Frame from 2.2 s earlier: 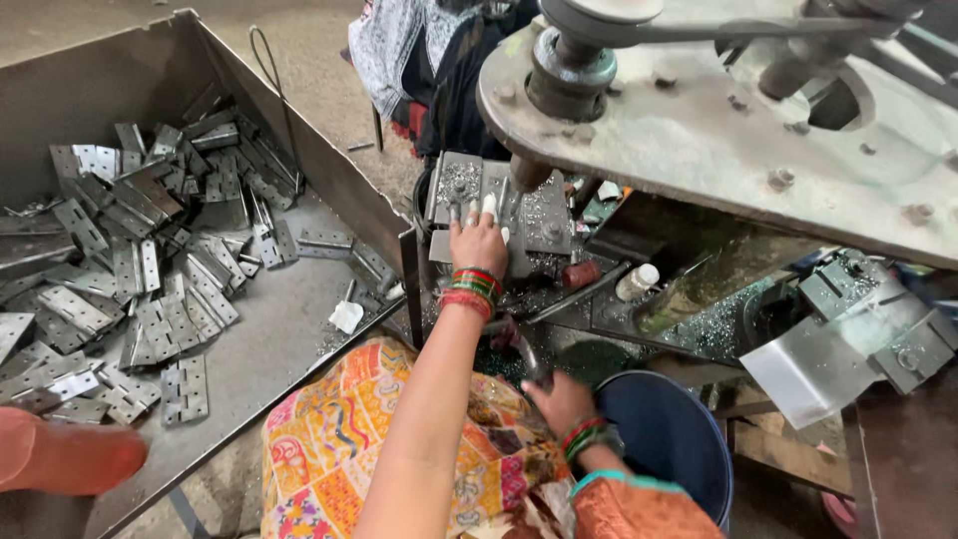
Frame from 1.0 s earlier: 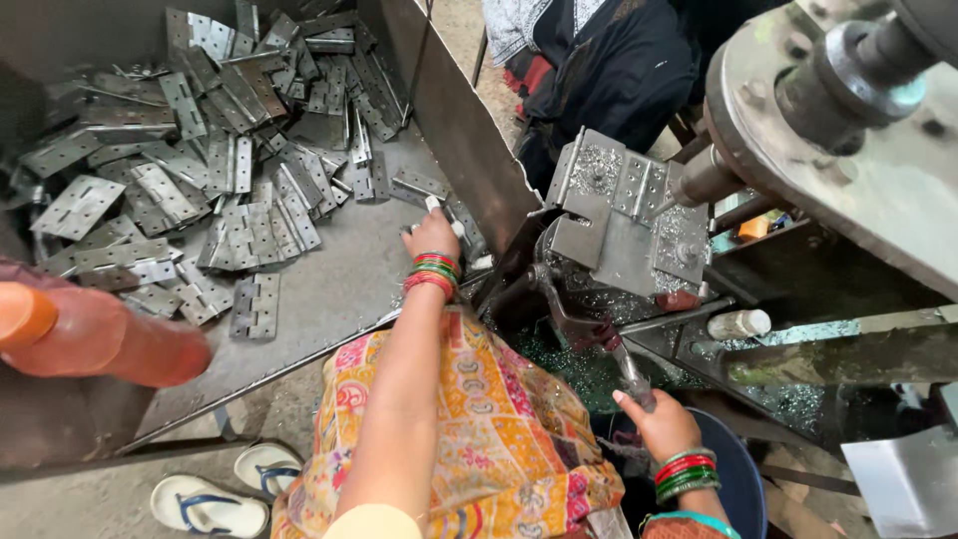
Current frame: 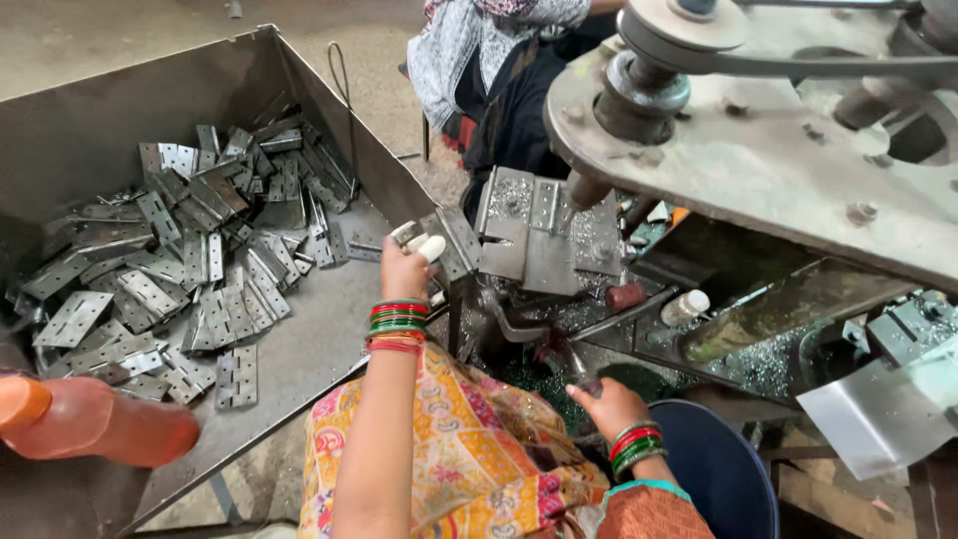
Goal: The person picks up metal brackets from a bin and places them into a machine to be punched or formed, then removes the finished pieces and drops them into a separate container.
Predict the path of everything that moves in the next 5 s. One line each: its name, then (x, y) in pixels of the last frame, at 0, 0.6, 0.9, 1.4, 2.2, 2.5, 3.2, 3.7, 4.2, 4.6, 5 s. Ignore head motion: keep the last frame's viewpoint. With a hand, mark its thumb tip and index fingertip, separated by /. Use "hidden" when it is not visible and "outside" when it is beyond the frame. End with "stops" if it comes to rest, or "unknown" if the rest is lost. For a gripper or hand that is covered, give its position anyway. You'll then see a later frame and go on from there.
machine feed lever: (578, 368) (572, 360) (575, 360) (577, 358) (572, 357) (573, 382) (572, 348) (572, 358) (576, 356) (576, 358) (574, 372)
steel hinge: (448, 243) (468, 241) (534, 247) (550, 244) (550, 235) (552, 227) (549, 205) (550, 237) (546, 237) (549, 256) (552, 235)
left hand: (424, 256)/(414, 230) (456, 238)/(429, 218) (511, 256)/(502, 238) (549, 274)/(538, 268) (544, 262)/(541, 252) (552, 252)/(544, 252) (544, 236)/(543, 236) (539, 276)/(537, 274) (561, 264)/(553, 266) (554, 291)/(543, 274) (553, 264)/(541, 258)

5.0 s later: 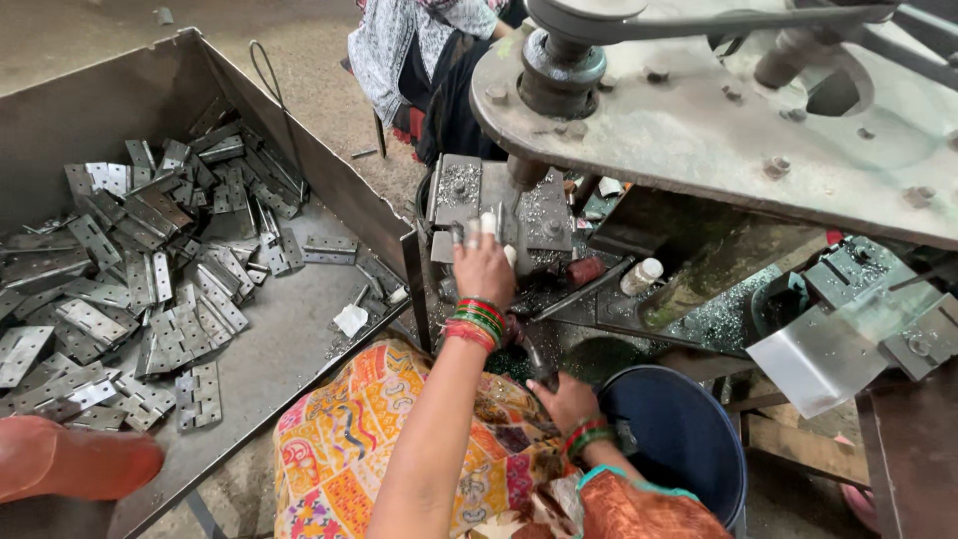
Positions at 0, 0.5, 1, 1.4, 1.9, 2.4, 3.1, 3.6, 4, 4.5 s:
steel hinge: (500, 226) (502, 212) (498, 195) (495, 182) stops
steel hinge: hidden hidden hidden hidden hidden (338, 311) (272, 382) (298, 358) (304, 342) (315, 332)
left hand: (504, 255)/(493, 250) (505, 239)/(496, 238) (493, 232)/(491, 230) (497, 228)/(498, 226) (362, 315)/(364, 295) (333, 298)/(336, 287) (227, 370)/(224, 370) (279, 349)/(271, 335) (290, 326)/(283, 317) (311, 333)/(319, 318)
right hand: (528, 386)/(553, 392) (526, 389)/(548, 392) (526, 379)/(550, 383) (530, 376)/(545, 383) (541, 377)/(565, 388) (544, 374)/(571, 391) (542, 376)/(571, 392) (547, 376)/(574, 392) (544, 375)/(571, 390) (537, 373)/(558, 384)

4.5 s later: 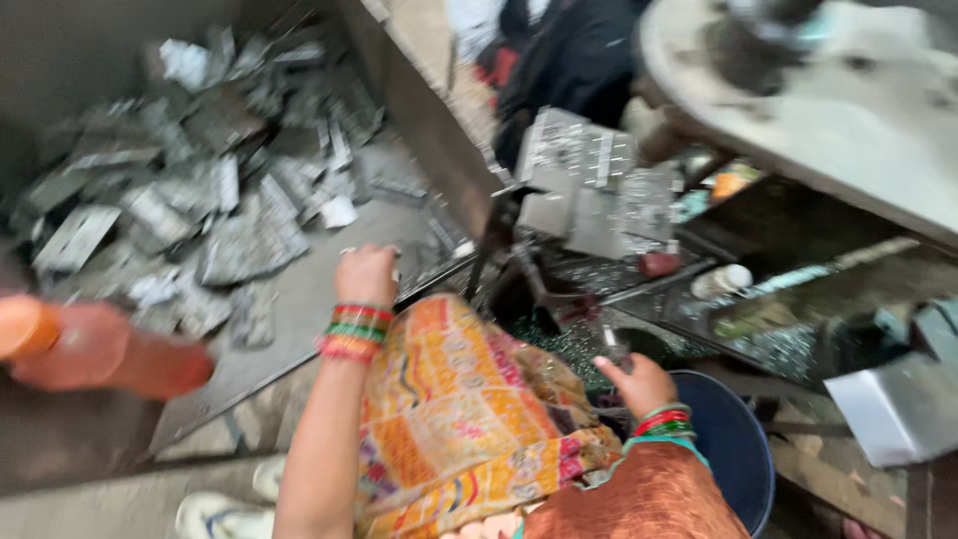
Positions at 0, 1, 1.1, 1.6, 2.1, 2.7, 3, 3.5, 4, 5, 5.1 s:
machine feed lever: (612, 344) (602, 329) (602, 327) (607, 323) (593, 343) (598, 332) (602, 340) (587, 351) (592, 353) (599, 326) (599, 326)
steel hinge: (389, 271) (596, 207) (594, 206) (595, 203) (595, 192) (598, 187) (601, 173) (598, 175) (600, 160) (609, 253) (606, 261)
left hand: (386, 271)/(396, 257) (600, 228)/(585, 223) (598, 233)/(581, 228) (597, 229)/(581, 227) (586, 228)/(579, 226) (586, 227)/(581, 222) (592, 206)/(582, 201) (583, 207)/(577, 205) (585, 198)/(582, 199) (586, 280)/(583, 266) (614, 274)/(603, 260)
right hand: (601, 359)/(616, 373) (594, 351)/(614, 358) (594, 351)/(614, 359) (598, 344)/(618, 352) (584, 363)/(604, 371) (588, 350)/(607, 355) (594, 352)/(614, 354) (577, 362)/(598, 369) (581, 362)/(598, 367) (588, 345)/(615, 358) (588, 349)/(607, 356)

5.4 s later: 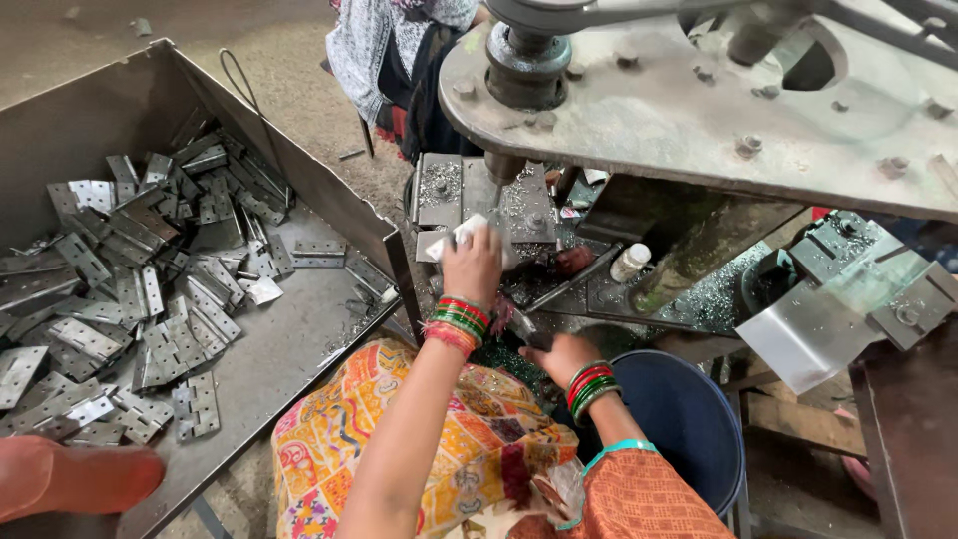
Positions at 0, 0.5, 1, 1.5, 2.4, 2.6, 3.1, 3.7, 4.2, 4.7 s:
machine feed lever: (528, 329) (529, 331) (530, 330) (533, 340) (537, 347) (535, 320) (555, 341) (564, 332) (548, 322) (538, 324)
steel hinge: (461, 238) (491, 238) (484, 218) (483, 210) (487, 192) (486, 184) (485, 171) stops
steel hinge: (196, 406) (196, 406) (196, 406) (196, 406) (196, 406) (196, 406) (196, 406) (248, 393) (219, 380) (308, 335)
left hand: (496, 245)/(489, 238) (505, 267)/(487, 262) (494, 236)/(481, 236) (487, 246)/(485, 242) (491, 228)/(485, 228) (493, 224)/(488, 224) (428, 271)/(416, 267) (259, 389)/(253, 389) (218, 385)/(207, 372) (275, 361)/(287, 344)
right hand: (517, 354)/(551, 357) (526, 352)/(550, 359) (524, 348)/(551, 340) (523, 357)/(547, 364) (531, 369)/(557, 369) (531, 346)/(562, 345) (546, 357)/(578, 357) (561, 354)/(591, 369) (536, 341)/(563, 346) (531, 346)/(557, 351)

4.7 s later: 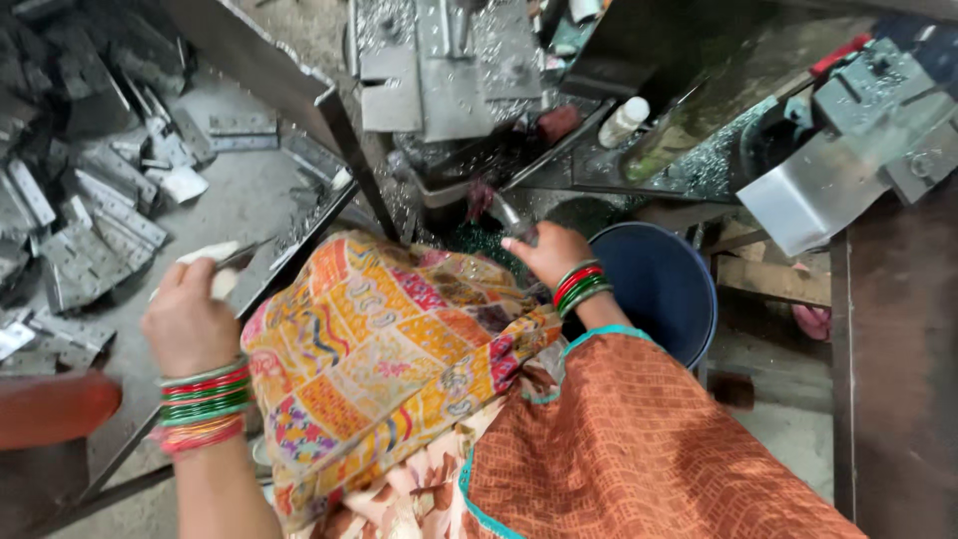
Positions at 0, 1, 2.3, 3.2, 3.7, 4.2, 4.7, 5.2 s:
machine feed lever: (512, 219) (509, 228) (512, 242) (500, 229) (501, 222) (508, 226) stops
steel hinge: (239, 255) (446, 90) (447, 75) (435, 37) (444, 112) (442, 70) (450, 86) (446, 88)
left hand: (207, 288)/(217, 267) (456, 123)/(443, 118) (447, 109)/(448, 112) (445, 93)/(438, 98) (458, 164)/(452, 152) (464, 115)/(458, 105) (466, 135)/(450, 130) (475, 138)/(453, 133)
right hand: (506, 243)/(533, 247) (501, 254)/(534, 255) (503, 269)/(520, 267) (499, 258)/(526, 258) (495, 250)/(521, 253) (500, 255)/(525, 261) (502, 250)/(531, 254) (504, 251)/(534, 253)

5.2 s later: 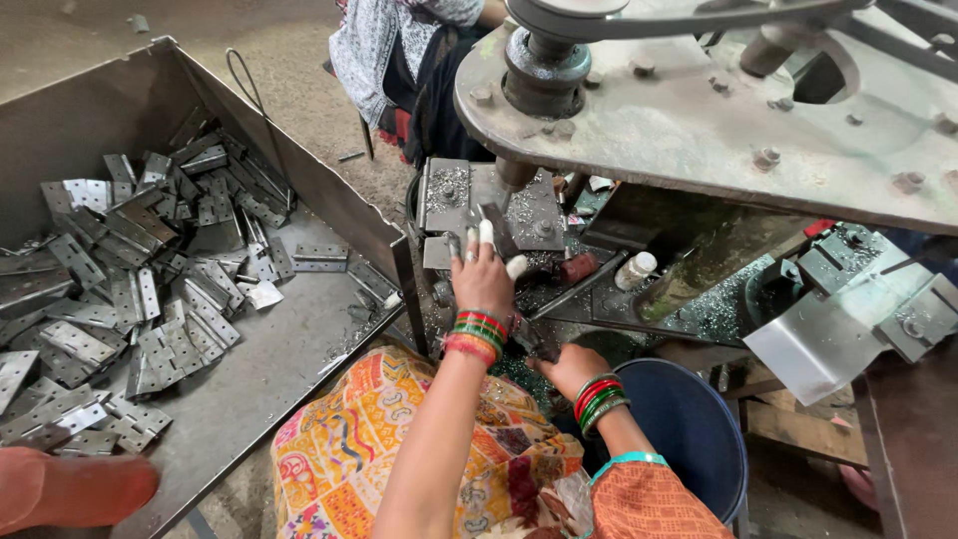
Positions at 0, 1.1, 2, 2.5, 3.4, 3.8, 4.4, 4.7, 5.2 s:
steel hinge: (493, 229) (490, 225) (489, 202) (490, 190) (445, 207) stops
looped wire tool: (263, 115) (263, 115) (263, 115) (263, 115) (263, 115) (284, 114) (255, 58) (91, 202) (269, 396)
left hand: (510, 263)/(492, 258) (499, 250)/(490, 240) (492, 233)/(488, 236) (490, 231)/(490, 230) (314, 370)/(326, 353) (301, 365)/(322, 341) (293, 367)/(314, 344) (279, 373)/(301, 348) (294, 387)/(313, 377)
right hand: (528, 363)/(556, 368) (530, 369)/(554, 371) (532, 354)/(561, 360) (533, 358)/(563, 359) (352, 341)/(352, 302) (282, 103)/(293, 62) outside (126, 233)/(138, 252) (311, 451)/(276, 445)

